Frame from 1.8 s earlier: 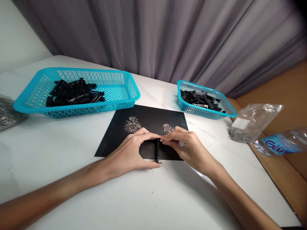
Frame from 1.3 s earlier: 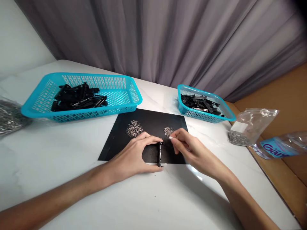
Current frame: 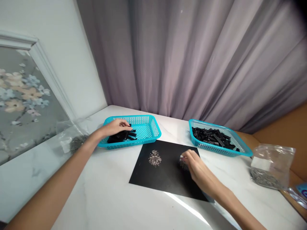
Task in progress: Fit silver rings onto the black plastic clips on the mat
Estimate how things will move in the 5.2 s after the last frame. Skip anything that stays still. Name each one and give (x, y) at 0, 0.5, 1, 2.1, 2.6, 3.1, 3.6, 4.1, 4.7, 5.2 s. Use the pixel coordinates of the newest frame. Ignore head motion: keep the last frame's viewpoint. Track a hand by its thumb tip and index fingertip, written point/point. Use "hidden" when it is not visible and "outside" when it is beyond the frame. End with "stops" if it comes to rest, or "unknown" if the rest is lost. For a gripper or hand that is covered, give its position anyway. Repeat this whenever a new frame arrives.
black plastic clip: hidden (143, 133) (153, 146) (168, 158) (173, 165) (173, 165) (173, 165) (174, 166) (175, 168) (173, 165)
white-tipped cotton swab: (183, 157) (162, 174) (173, 167) (187, 160) (187, 165) (184, 173) (183, 176) (182, 177) (186, 172) (181, 177)
left hand: (133, 129)/(129, 129) (148, 124)/(142, 126) (159, 140)/(153, 141) (172, 165)/(169, 162) (174, 178)/(172, 175) (171, 172)/(178, 154) (171, 171)/(178, 155) (172, 172)/(179, 156) (173, 174)/(179, 159) (174, 174)/(176, 155)
right hand: (185, 159)/(181, 162) (158, 174)/(155, 167) (170, 166)/(167, 169) (183, 162)/(185, 164) (181, 167)/(182, 169) (176, 174)/(176, 178) (180, 178)/(174, 179) (180, 178)/(175, 182) (173, 178)/(176, 181) (181, 179)/(175, 176)

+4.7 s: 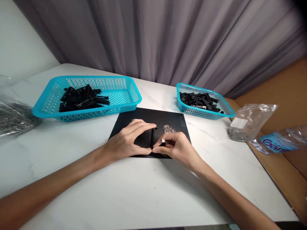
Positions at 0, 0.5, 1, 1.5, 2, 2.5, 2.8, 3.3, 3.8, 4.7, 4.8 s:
black plastic clip: (153, 138) (150, 135) (151, 137) (149, 133) (149, 130) (149, 130) (149, 129) (150, 131) (153, 138) (153, 129) (153, 129)
white-tipped cotton swab: (165, 141) (158, 146) (156, 148) (186, 125) (178, 129) (181, 124) (182, 124) (183, 128) (174, 131) (168, 136) (168, 136)
left hand: (151, 144)/(158, 128) (152, 145)/(154, 125) (149, 145)/(154, 126) (149, 144)/(151, 124) (150, 140)/(151, 120) (151, 140)/(151, 120) (151, 140)/(150, 119) (151, 142)/(152, 121) (157, 152)/(156, 128) (157, 141)/(154, 116) (156, 142)/(154, 117)
right hand: (150, 149)/(154, 151) (159, 148)/(152, 146) (159, 148)/(150, 149) (179, 128)/(173, 125) (177, 129)/(174, 131) (176, 125)/(177, 127) (178, 125)/(174, 125) (182, 129)/(181, 131) (172, 133)/(171, 133) (162, 139)/(166, 127) (162, 139)/(166, 130)

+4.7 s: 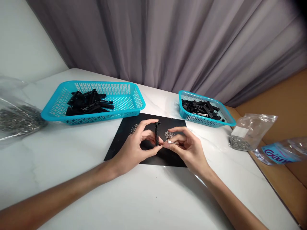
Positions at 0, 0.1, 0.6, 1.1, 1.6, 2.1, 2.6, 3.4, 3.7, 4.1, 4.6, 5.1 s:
black plastic clip: (157, 134) (157, 135) (155, 135) (161, 144) (160, 147) (161, 148) (161, 148) (160, 147) (160, 148) stops
white-tipped cotton swab: (172, 142) (172, 142) (171, 142) (175, 134) (166, 139) (166, 140) (166, 142) (170, 136) (171, 135) (170, 131) (168, 139) (170, 137)
left hand: (160, 147)/(159, 122) (159, 148)/(159, 123) (158, 149)/(158, 122) (164, 157)/(162, 135) (165, 159)/(161, 139) (165, 159)/(162, 140) (164, 158)/(162, 138) (163, 160)/(160, 141) (163, 161)/(161, 140) stops
right hand: (166, 145)/(170, 133) (166, 145)/(170, 136) (165, 145)/(164, 146) (172, 134)/(170, 136) (168, 139)/(162, 140) (168, 140)/(162, 140) (169, 141)/(161, 140) (164, 136)/(162, 137) (162, 138)/(166, 138) (169, 134)/(166, 136) (169, 140)/(164, 141) (172, 137)/(167, 138)

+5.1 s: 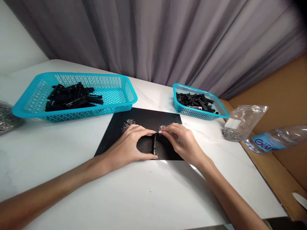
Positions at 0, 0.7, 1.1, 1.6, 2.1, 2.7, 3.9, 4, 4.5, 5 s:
black plastic clip: (155, 144) (203, 107) hidden hidden hidden hidden hidden hidden hidden hidden
black plastic clip: hidden hidden hidden (71, 62) (141, 121) (143, 135) (152, 141) (154, 142) (154, 145) (155, 145)
white-tipped cotton swab: (163, 132) hidden hidden hidden (165, 147) (168, 141) (171, 133) (172, 133) (164, 137) (163, 141)
left hand: (157, 157)/(156, 135) (104, 91)/(105, 94) (93, 102)/(89, 99) (80, 59)/(73, 53) (149, 126)/(146, 119) (146, 120)/(145, 131) (158, 155)/(157, 131) (158, 158)/(158, 135) (159, 161)/(158, 135) (160, 160)/(159, 134)
right hand: (165, 132)/(160, 134) (195, 101)/(194, 103) (184, 116)/(184, 118) (172, 130)/(172, 151) (162, 141)/(155, 141) (162, 139)/(162, 136) (167, 134)/(164, 136) (166, 133)/(164, 135) (161, 136)/(156, 138) (161, 136)/(159, 139)

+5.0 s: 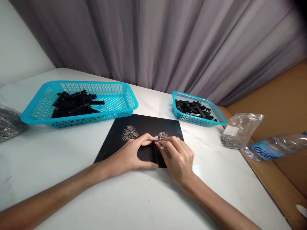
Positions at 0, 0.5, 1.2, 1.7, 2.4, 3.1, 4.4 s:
black plastic clip: (155, 152) (155, 152) (154, 153) (154, 153) (154, 153) (155, 154) (119, 109)
white-tipped cotton swab: (164, 148) (163, 155) (161, 158) (173, 149) (167, 138) (161, 144) (137, 148)
left hand: (160, 168)/(159, 141) (160, 168)/(158, 141) (159, 168)/(158, 141) (158, 169)/(158, 141) (158, 169)/(160, 143) (159, 169)/(160, 141) (129, 115)/(126, 108)
right hand: (161, 143)/(159, 146) (162, 144)/(158, 143) (165, 148)/(157, 147) (162, 142)/(157, 143) (156, 143)/(160, 143) (165, 144)/(158, 146) (135, 143)/(130, 145)

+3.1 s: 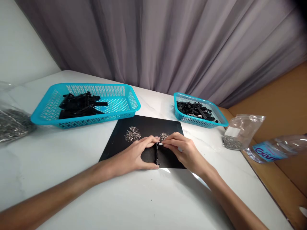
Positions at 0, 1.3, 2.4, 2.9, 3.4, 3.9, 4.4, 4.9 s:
black plastic clip: (157, 154) (123, 110) (136, 125) (144, 141) stops
white-tipped cotton swab: (163, 144) (139, 148) (153, 145) (162, 141) (163, 141) (154, 146) (154, 149) (154, 148)
left hand: (161, 168)/(161, 142) (132, 116)/(130, 109) (142, 137)/(139, 119) (143, 153)/(149, 129) (144, 150)/(150, 129) (143, 147)/(150, 127) (144, 149)/(151, 130) (143, 148)/(151, 130)
right hand: (167, 144)/(160, 146) (138, 143)/(133, 145) (148, 146)/(146, 149) (159, 142)/(157, 145) (157, 143)/(159, 145) (148, 147)/(148, 148) (148, 151)/(146, 154) (147, 152)/(148, 152)

